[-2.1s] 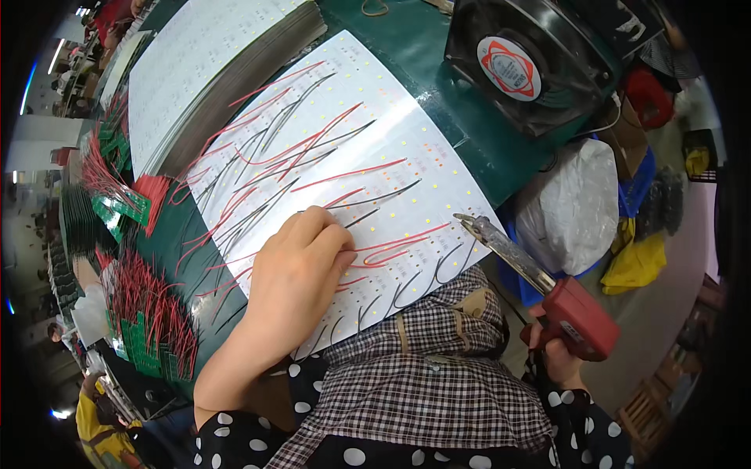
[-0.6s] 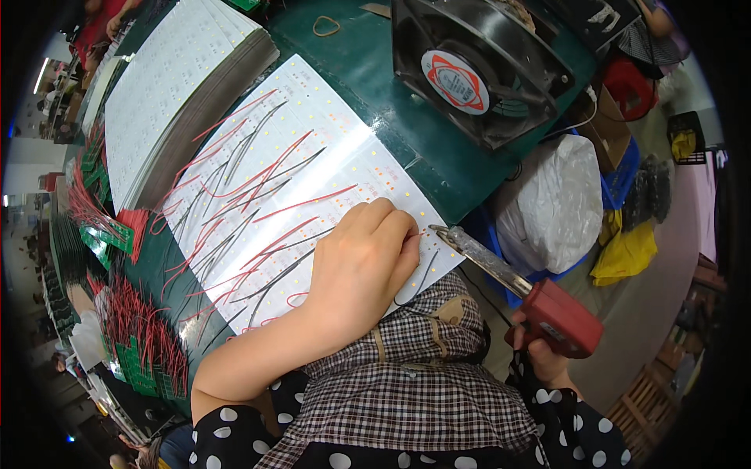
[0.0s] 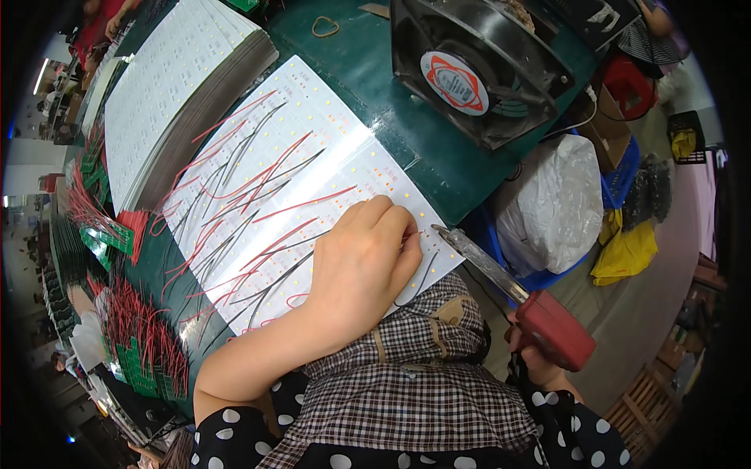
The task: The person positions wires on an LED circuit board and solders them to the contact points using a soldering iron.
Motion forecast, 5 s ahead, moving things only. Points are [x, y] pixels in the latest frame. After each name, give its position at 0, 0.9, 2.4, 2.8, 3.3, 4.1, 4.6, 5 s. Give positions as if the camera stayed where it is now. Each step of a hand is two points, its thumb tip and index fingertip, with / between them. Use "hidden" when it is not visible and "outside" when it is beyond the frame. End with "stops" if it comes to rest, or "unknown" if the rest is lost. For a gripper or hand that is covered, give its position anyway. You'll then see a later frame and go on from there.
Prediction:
red soldering gun: [546, 325] [561, 305] [549, 277] [547, 287] [537, 297] [548, 283] [546, 273] [540, 276]
black wire: hidden [343, 244] [392, 203] [387, 196] [371, 209] [342, 233] stops
red wire: [305, 203] [305, 203] [305, 203] [305, 203] [305, 203] [302, 199] [365, 174] [368, 178]
left hand: [406, 240]/[402, 234] [337, 236]/[352, 211] [388, 219]/[381, 219] [383, 214]/[375, 215] [384, 213]/[374, 214] [274, 222]/[263, 217] [365, 188]/[358, 189] [367, 195]/[355, 189]
right hand: [502, 352]/[514, 317] [533, 343]/[535, 283] [523, 316]/[513, 264] [511, 326]/[512, 276] [498, 329]/[513, 273] [517, 321]/[512, 267] [518, 315]/[512, 258] [499, 316]/[500, 269]

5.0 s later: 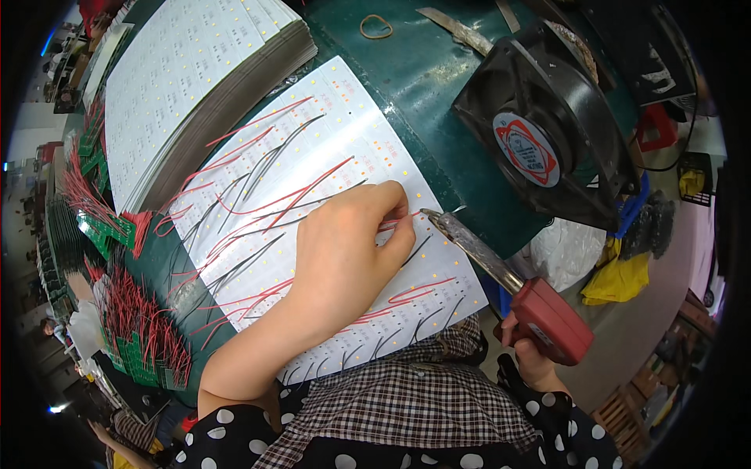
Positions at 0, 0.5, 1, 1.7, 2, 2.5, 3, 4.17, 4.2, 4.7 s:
red soldering gun: [546, 315] [546, 320] [556, 322] [549, 328] [549, 327] [535, 333] [524, 328] [521, 326] [521, 327] [559, 362]
red wire: [411, 215] [410, 216] [360, 202] stops
red wire: [265, 293] [265, 293] [313, 269] [290, 267] [315, 246] [365, 241] [374, 241] [374, 241] [373, 240] [345, 242]
left hand: [403, 226]/[391, 216] [402, 224]/[392, 216] [320, 272]/[306, 260] [355, 258]/[357, 246] [286, 198]/[300, 163] [362, 244]/[359, 239] [364, 246]/[364, 240] [365, 243]/[361, 240] [365, 243]/[362, 240] [375, 249]/[378, 233]
right hand: [504, 348]/[509, 299] [501, 345]/[509, 304] [528, 356]/[525, 303] [514, 368]/[518, 306] [511, 368]/[515, 306] [492, 368]/[501, 306] [478, 350]/[490, 312] [478, 350]/[490, 311] [478, 350]/[490, 312] [522, 385]/[518, 339]

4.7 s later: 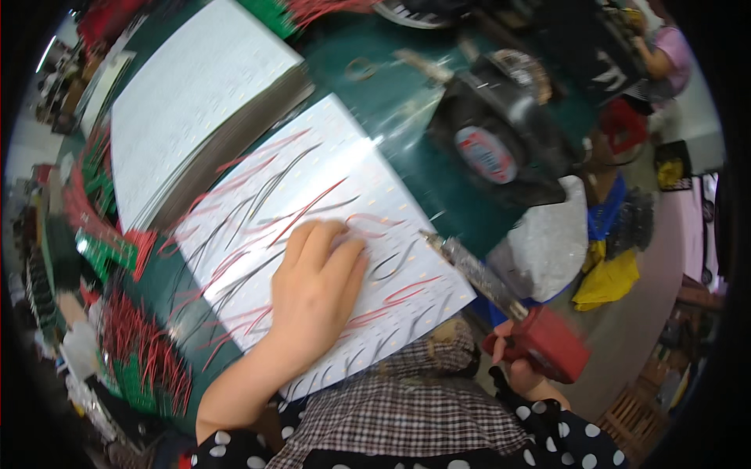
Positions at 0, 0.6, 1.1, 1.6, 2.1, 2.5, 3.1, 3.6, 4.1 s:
red soldering gun: [543, 339] [672, 183] [606, 344] [558, 326] [548, 319] [516, 328] [519, 325] [521, 319] [514, 324]
red wire: [331, 256] [302, 260] stops
black wire: [321, 303] [321, 303] [308, 294] [350, 242] [322, 299] [342, 284] [371, 263] [382, 278] [374, 266]
left hand: [358, 260]/[359, 245] [400, 359]/[400, 306] [286, 308]/[280, 303] [343, 256]/[347, 244] [347, 282]/[349, 269] [366, 280]/[363, 271] [364, 290]/[363, 279] [368, 291]/[371, 280] [364, 283]/[360, 283]
right hand: [512, 365]/[500, 328] [648, 199]/[659, 161] [576, 377]/[592, 325] [530, 368]/[518, 313] [524, 360]/[514, 303] [485, 363]/[486, 308] [487, 361]/[489, 309] [489, 363]/[495, 299] [479, 359]/[484, 313]

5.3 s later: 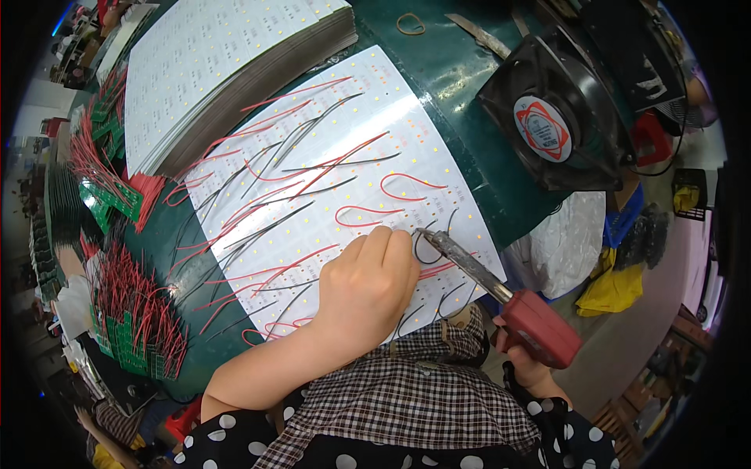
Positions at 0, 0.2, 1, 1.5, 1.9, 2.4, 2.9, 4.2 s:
red soldering gun: [535, 325] [543, 326] [543, 322] [546, 321] [523, 330] [517, 337] [528, 329] [518, 319]
black wire: [415, 233] [415, 233] [372, 281] stops
black wire: [279, 290] [279, 290] [319, 280] [345, 268] [368, 258] [368, 258] [327, 299] [327, 299]
red wire: [291, 265] [291, 265] [291, 265] [291, 265] [291, 265] [291, 265] [291, 265] [352, 230]
left hand: [404, 255]/[395, 264] [402, 255]/[394, 263] [305, 295]/[301, 281] [345, 308]/[349, 283] [364, 271]/[361, 264] [364, 268]/[355, 270] [357, 305]/[364, 286] [348, 235]/[344, 228]
right hand: [495, 351]/[508, 308] [507, 357]/[512, 302] [508, 363]/[511, 305] [509, 365]/[511, 306] [491, 366]/[496, 304] [473, 365]/[488, 323] [491, 369]/[499, 307] [490, 357]/[492, 301]

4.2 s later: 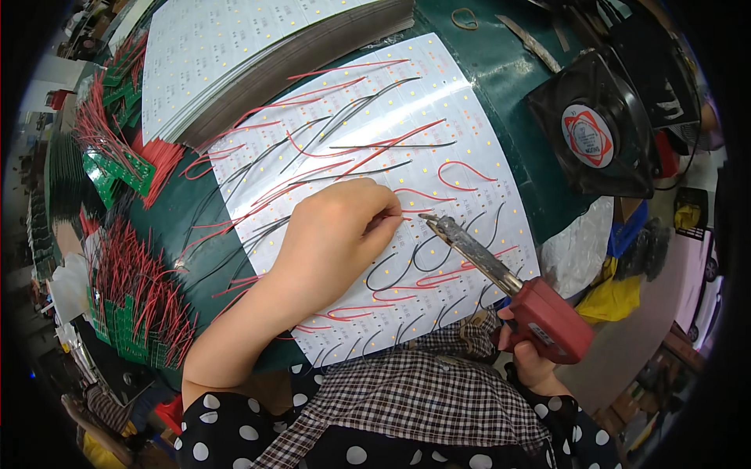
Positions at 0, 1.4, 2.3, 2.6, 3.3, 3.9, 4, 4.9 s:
red soldering gun: [546, 315] [551, 328] [538, 331] [510, 327] [518, 330] [533, 332] stops
red wire: [402, 216] [343, 218] stops
red wire: [243, 281] [294, 247] [355, 233] [356, 236] [357, 232] [294, 239] stops
black wire: hidden [318, 300] [318, 300] [318, 300] [318, 300] [318, 300] [335, 284] hidden
left hand: [391, 222]/[388, 215] [277, 253]/[272, 244] [350, 240]/[344, 232] [347, 240]/[341, 233] [347, 241]/[342, 232] [312, 239]/[296, 232] [333, 291]/[322, 280] [305, 315]/[326, 304]
right hand: [520, 351]/[519, 297] [513, 366]/[527, 308] [498, 373]/[514, 311] [467, 358]/[483, 306] [469, 355]/[489, 310] [501, 372]/[503, 314] [501, 371]/[503, 313] [505, 370]/[510, 309]

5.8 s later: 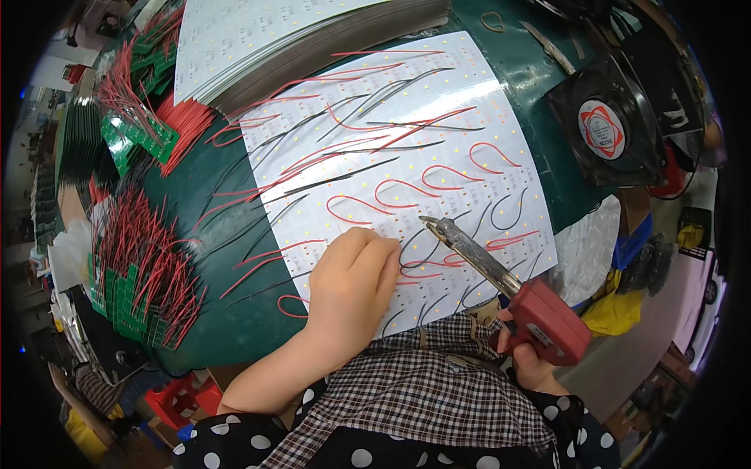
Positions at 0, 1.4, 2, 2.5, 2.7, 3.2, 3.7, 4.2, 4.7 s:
red soldering gun: [544, 317] [530, 328] [544, 318] [530, 308] [526, 308] [618, 356] [701, 213] [606, 358] [549, 336]
red wire: [327, 205] [327, 205] [327, 205] [368, 210] [365, 212] [347, 212] [329, 212] stops
black wire: [401, 245] hidden hidden [356, 285] stops
right hand: [512, 356]/[513, 300] [488, 359]/[502, 317] [498, 347]/[510, 304] [487, 339]/[498, 292] [483, 339]/[494, 291] [582, 379]/[587, 332] [681, 214]/[689, 197] [559, 387]/[573, 331] [510, 375]/[526, 314]

